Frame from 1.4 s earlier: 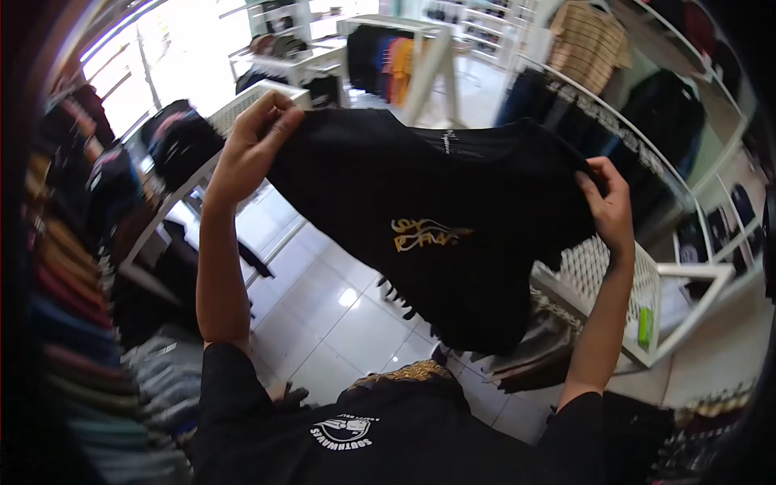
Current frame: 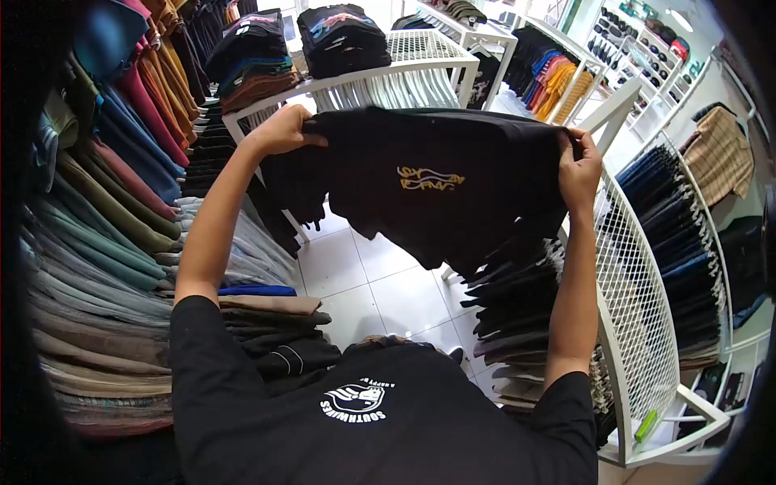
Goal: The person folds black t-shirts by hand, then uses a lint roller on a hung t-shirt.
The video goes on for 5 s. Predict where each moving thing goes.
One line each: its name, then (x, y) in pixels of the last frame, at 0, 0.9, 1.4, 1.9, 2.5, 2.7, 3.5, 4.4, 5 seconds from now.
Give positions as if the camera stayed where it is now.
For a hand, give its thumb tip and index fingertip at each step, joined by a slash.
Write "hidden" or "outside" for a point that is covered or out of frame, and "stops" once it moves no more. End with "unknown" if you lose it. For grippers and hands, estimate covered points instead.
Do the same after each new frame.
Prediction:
black t-shirt with yellow and white logo: (430, 182) (420, 182) (395, 144) (479, 192) (555, 224) (586, 250) (601, 352) (614, 319) (611, 314)
left hand: (324, 145)/(319, 136) (428, 65)/(447, 59) (367, 40)/(388, 27) (517, 95)/(510, 104) (657, 135)/(646, 130) (705, 152)/(683, 141) (695, 140)/(678, 128) (615, 247)/(612, 239) (608, 253)/(610, 245)
right hand: (561, 133)/(562, 130) (518, 275)/(504, 240) (488, 99)/(481, 93) (514, 195)/(513, 187) (518, 282)/(520, 272) (536, 305)/(543, 291) (576, 437)/(580, 425) (624, 364)/(636, 373) (633, 356)/(629, 372)

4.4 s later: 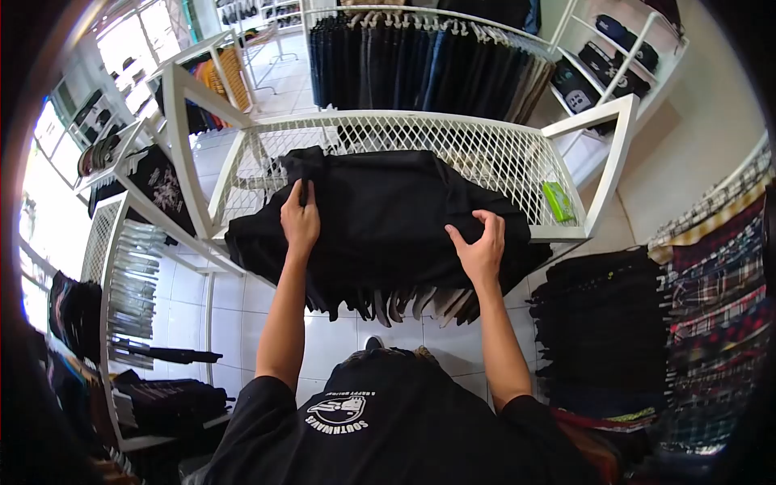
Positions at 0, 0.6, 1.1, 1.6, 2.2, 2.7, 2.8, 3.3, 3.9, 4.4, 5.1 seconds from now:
black t-shirt with yellow and white logo: (386, 221) (382, 217) (380, 224) (381, 238) (388, 276) (384, 299) (385, 285) (382, 133) (389, 178) (381, 189) (355, 202)
left hand: (308, 183)/(303, 177) (312, 192)/(308, 183) (313, 184)/(309, 182) (247, 150)/(255, 157) (138, 162)/(159, 155) (135, 145)/(146, 134) (135, 132)/(142, 124) outside/(204, 1) (283, 77)/(280, 80) (245, 108)/(251, 113) (254, 176)/(255, 175)
right hand: (451, 225)/(473, 213) (453, 202)/(471, 212) (451, 200)/(463, 203) (503, 176)/(504, 174) (624, 187)/(615, 179) (620, 214)/(617, 197) (609, 201)/(608, 191) (582, 73)/(580, 74) (495, 103)/(498, 105) (518, 133)/(518, 129) (386, 148)/(393, 139)

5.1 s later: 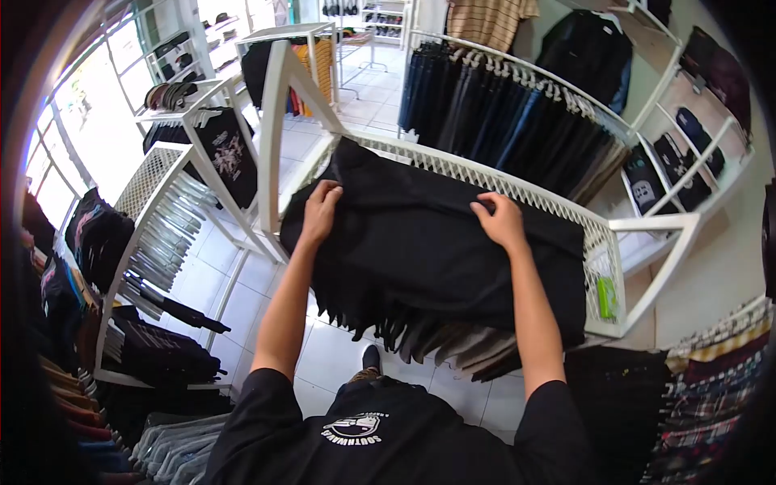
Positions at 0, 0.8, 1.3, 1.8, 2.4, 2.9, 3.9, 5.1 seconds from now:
black t-shirt with yellow and white logo: (430, 249) (410, 239) (406, 231) (404, 234) (407, 243) (411, 229) (417, 274) (456, 224)
left hand: (338, 189)/(338, 187) (333, 140)/(336, 136) (362, 164)/(349, 154) (347, 161)/(342, 140) (362, 169)/(349, 151) (323, 206)/(321, 188) (290, 342)/(312, 334) (374, 128)/(389, 135)
right hand: (474, 206)/(482, 198) (408, 195)/(409, 192) (408, 193)/(409, 188) (419, 176)/(430, 165) (389, 190)/(417, 169) (399, 229)/(415, 208) (467, 320)/(459, 294) (576, 245)/(589, 232)

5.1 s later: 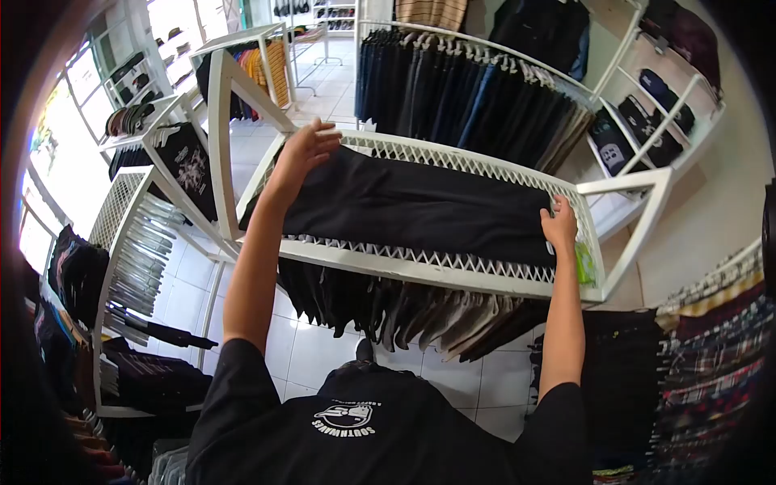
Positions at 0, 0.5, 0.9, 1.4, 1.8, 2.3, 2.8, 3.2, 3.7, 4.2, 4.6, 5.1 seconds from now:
black t-shirt with yellow and white logo: (412, 206) (366, 207) (367, 199) (417, 209) (450, 216) (444, 215) (394, 182) (316, 195) (318, 203) (318, 200) (323, 192) (322, 96)
left hand: (314, 121)/(332, 126) (250, 226)/(241, 220) (290, 213)/(284, 202) (441, 256)/(443, 237) (530, 272)/(532, 257) (551, 254)/(551, 247) (349, 175)/(355, 180) (242, 208)/(241, 218) (250, 220)/(241, 221) (264, 210)/(240, 221) (251, 204)/(236, 210) (249, 55)/(233, 50)
right hand: (543, 213)/(555, 198) (361, 168)/(377, 155) (373, 184)/(385, 165) (531, 254)/(541, 251) (556, 209)/(560, 206) (535, 186)/(537, 182) (421, 103)/(415, 100) (288, 123)/(292, 124) (283, 148)/(287, 140) (290, 124)/(290, 117) (301, 109)/(304, 104) (368, 21)/(367, 14)

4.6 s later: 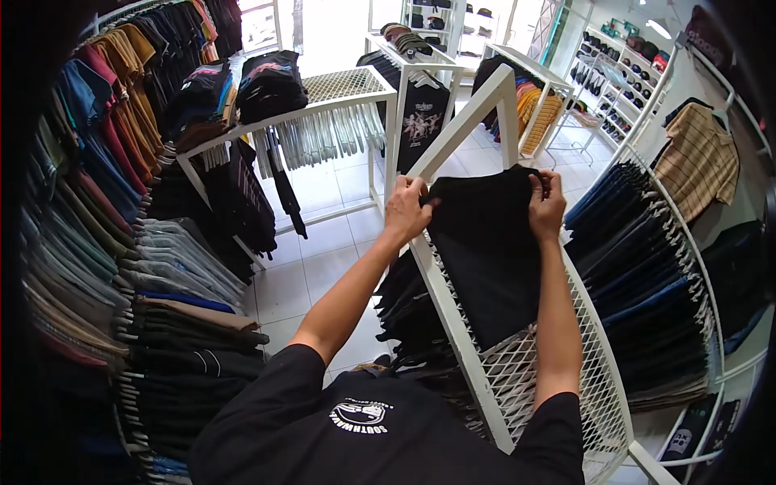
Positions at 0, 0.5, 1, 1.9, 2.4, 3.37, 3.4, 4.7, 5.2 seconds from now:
black t-shirt with yellow and white logo: (487, 249) (553, 182) (506, 261) (486, 266) (466, 276) (442, 288) (437, 287) (262, 108) (267, 65)
left hand: (435, 198)/(421, 190) (530, 97)/(521, 80) (446, 310)/(457, 305) (465, 326)/(442, 330) (385, 246)/(396, 247) (402, 270)/(407, 262) (397, 268)/(402, 261) (231, 106)/(238, 102) (243, 57)/(238, 64)
right hand: (533, 176)/(538, 174) (632, 155)/(635, 147) (546, 331)/(544, 320) (561, 255)/(568, 246) (515, 337)/(520, 330) (485, 268)/(480, 270) (484, 268)/(478, 269) (285, 85)/(289, 76) (286, 47)/(287, 52)

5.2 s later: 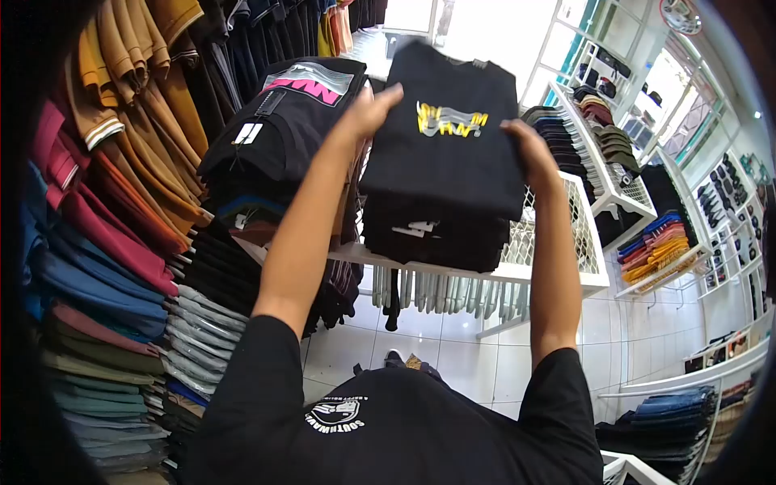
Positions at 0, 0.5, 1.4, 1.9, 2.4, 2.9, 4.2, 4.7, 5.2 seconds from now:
black t-shirt with yellow and white logo: (446, 131) (446, 152) (445, 160) stops
black t-shirt on a hanger: (393, 303) (393, 303) (393, 303) (393, 303) (393, 303) (393, 303) (393, 303) (402, 285) (395, 294)
left hand: (402, 93)/(383, 92) (403, 167)/(374, 138) (446, 130)/(440, 114) (445, 108)/(433, 92) (445, 134)/(438, 115) (421, 257)/(415, 219) (371, 330)/(371, 315) (372, 299)/(373, 281) (370, 304)/(369, 282)
right hand: (505, 123)/(498, 130) (499, 155)/(511, 153) (458, 136)/(473, 126) (461, 113)/(476, 103) (468, 143)/(476, 128) (479, 250)/(497, 221) (391, 324)/(394, 315) (390, 291)/(405, 280) (385, 287)/(396, 287)

